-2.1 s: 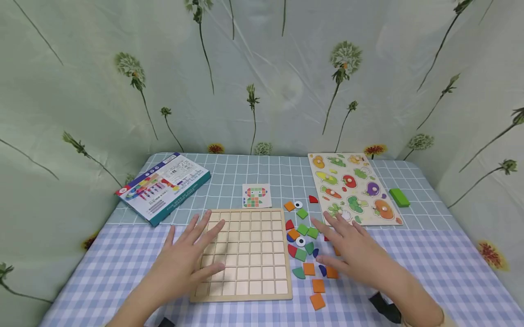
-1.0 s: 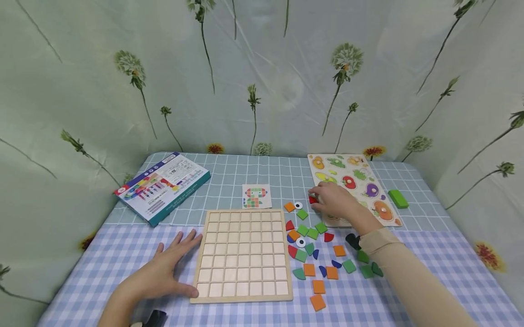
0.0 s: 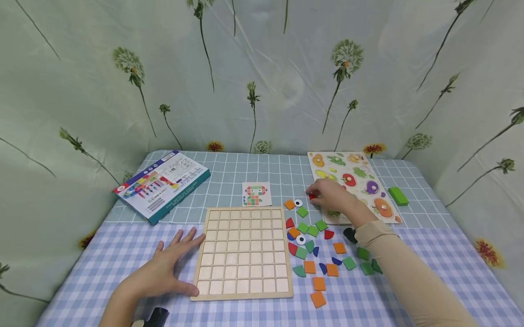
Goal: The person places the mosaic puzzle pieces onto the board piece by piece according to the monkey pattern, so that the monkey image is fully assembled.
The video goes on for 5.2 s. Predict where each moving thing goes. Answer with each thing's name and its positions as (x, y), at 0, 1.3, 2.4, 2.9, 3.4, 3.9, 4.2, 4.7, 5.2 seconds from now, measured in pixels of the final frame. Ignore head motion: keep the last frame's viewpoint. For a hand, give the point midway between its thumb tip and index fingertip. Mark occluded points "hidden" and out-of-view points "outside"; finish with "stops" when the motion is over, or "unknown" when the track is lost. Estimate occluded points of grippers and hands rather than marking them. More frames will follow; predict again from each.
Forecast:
red quarter-circle tile: (312, 195) (312, 193) (277, 214) (269, 220) stops
right hand: (307, 199) (308, 198) (271, 219) (263, 225) (260, 226) (261, 226) (264, 226) (265, 220) (298, 208)

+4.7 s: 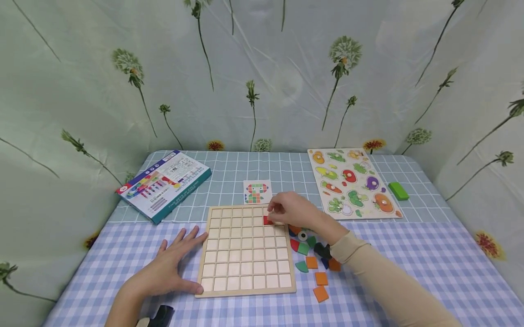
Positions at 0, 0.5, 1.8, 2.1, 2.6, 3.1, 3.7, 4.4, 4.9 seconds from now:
green square tile: (304, 224) (304, 224) (305, 222) (303, 222) (304, 221) (306, 217) (306, 218) (305, 217) (300, 214)
right hand: (267, 218) (299, 205) (292, 229) (298, 224) (299, 225) (302, 220) (312, 214) (303, 220) (296, 216)

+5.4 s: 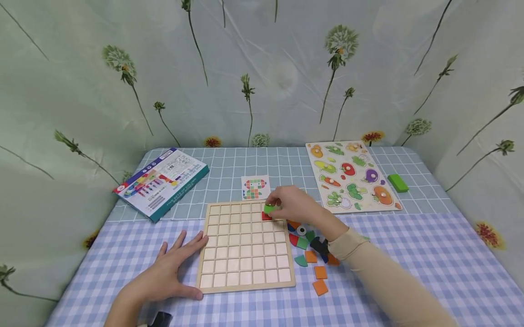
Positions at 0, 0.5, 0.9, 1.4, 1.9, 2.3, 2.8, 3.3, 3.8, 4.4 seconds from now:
green square tile: (269, 209) (256, 215) stops
right hand: (265, 213) (252, 219) (252, 219) (254, 218) (277, 205) (298, 204) (309, 212) (303, 206) stops

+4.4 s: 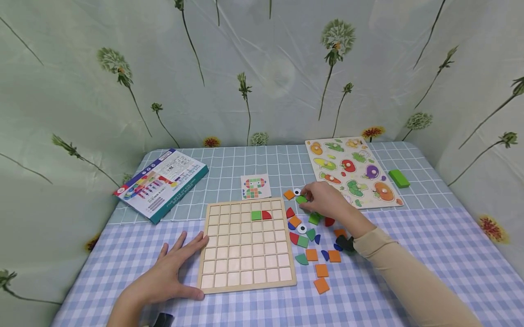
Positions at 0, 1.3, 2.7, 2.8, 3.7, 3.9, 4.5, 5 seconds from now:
green square tile: (301, 199) (293, 199) (247, 212) stops
right hand: (299, 203) (290, 202) (245, 213) (244, 214) (244, 220) (244, 221) (246, 221) (272, 213)

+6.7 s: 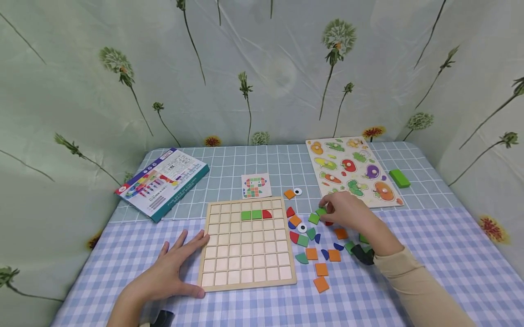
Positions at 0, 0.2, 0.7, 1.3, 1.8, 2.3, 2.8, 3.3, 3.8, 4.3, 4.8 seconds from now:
green square tile: (321, 212) (320, 212) (314, 209) (313, 203) (314, 201) (292, 196) (253, 204) (239, 213) (235, 216) stops
right hand: (318, 215) (316, 216) (311, 212) (311, 206) (311, 205) (289, 199) (252, 206) (236, 214) (232, 220) stops

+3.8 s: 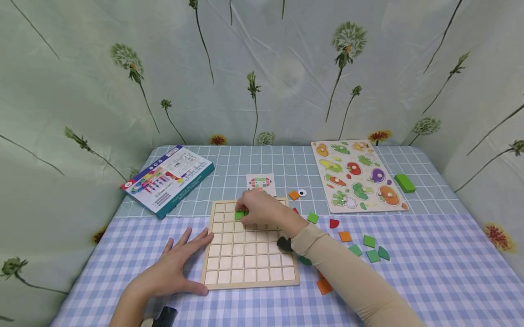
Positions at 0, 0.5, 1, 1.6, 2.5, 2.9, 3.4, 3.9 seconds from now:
right hand: (237, 219) (236, 218) (238, 220) (259, 206) (292, 214) (292, 214) (293, 211) (294, 210)

